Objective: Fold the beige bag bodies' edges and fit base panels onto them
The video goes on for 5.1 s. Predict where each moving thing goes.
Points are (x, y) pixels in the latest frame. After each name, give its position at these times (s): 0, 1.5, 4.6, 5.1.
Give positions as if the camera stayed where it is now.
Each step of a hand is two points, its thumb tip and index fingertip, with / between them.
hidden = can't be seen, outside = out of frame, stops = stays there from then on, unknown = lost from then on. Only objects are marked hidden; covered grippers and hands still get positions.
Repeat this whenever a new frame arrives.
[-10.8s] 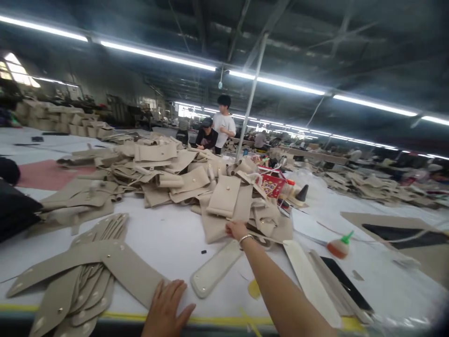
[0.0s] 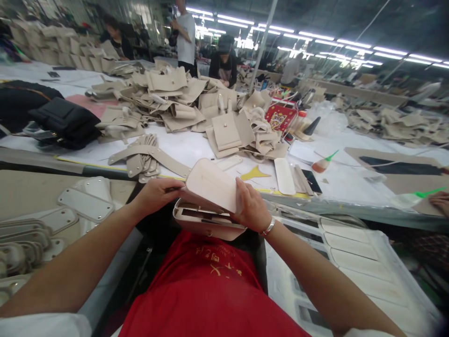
beige bag lining with white base panel: (212, 189) (200, 215) (211, 214) (211, 214)
left hand: (182, 191)/(186, 188) (189, 205)/(188, 192) (183, 207)/(179, 216) (183, 207)/(178, 214)
right hand: (230, 210)/(237, 178) (212, 220)/(209, 202) (249, 207)/(248, 221) (247, 217)/(250, 224)

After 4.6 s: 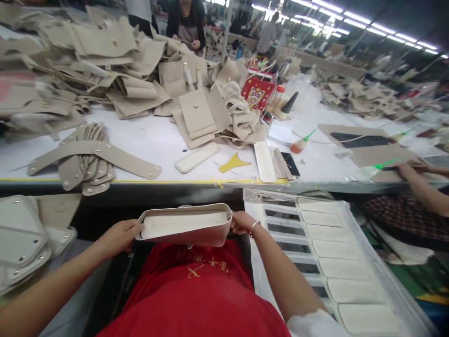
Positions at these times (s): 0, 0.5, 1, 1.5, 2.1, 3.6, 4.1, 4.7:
beige bag body with handle: (188, 238) (183, 236) (184, 212) (188, 212) (189, 213) (178, 213) (179, 213) (182, 212)
left hand: (145, 224)/(141, 234) (144, 223)/(141, 232) (139, 212)/(137, 229) (143, 220)/(134, 228) (145, 222)/(135, 229) (213, 246)/(219, 227) (213, 247)/(218, 226) (135, 218)/(131, 223)
right hand: (228, 207)/(227, 222) (226, 220)/(230, 226) (222, 221)/(228, 229) (225, 224)/(227, 230) (224, 220)/(229, 229) (226, 214)/(226, 230) (221, 220)/(230, 226) (215, 222)/(227, 227)

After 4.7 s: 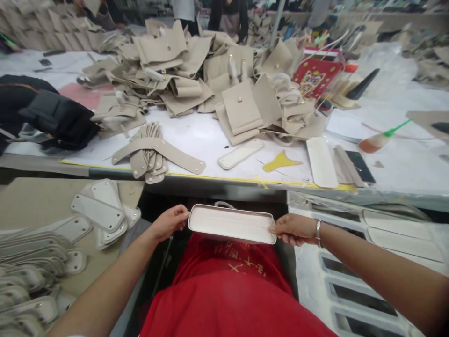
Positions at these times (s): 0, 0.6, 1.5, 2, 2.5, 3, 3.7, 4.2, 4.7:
beige bag body with handle: (232, 213) (234, 211) (236, 211) (205, 201) (231, 210) (245, 242) (243, 242) (233, 237) (229, 235)
beige bag lining with white base panel: (232, 225) (234, 223) (236, 223) (201, 207) (232, 223) (242, 231) (243, 233) (232, 227) (229, 225)
left hand: (191, 212)/(186, 215) (195, 214)/(188, 221) (199, 213)/(190, 218) (198, 217)/(192, 215) (200, 218)/(191, 222) (254, 219)/(257, 215) (246, 222)/(255, 222) (225, 215)/(236, 216) (199, 213)/(212, 213)

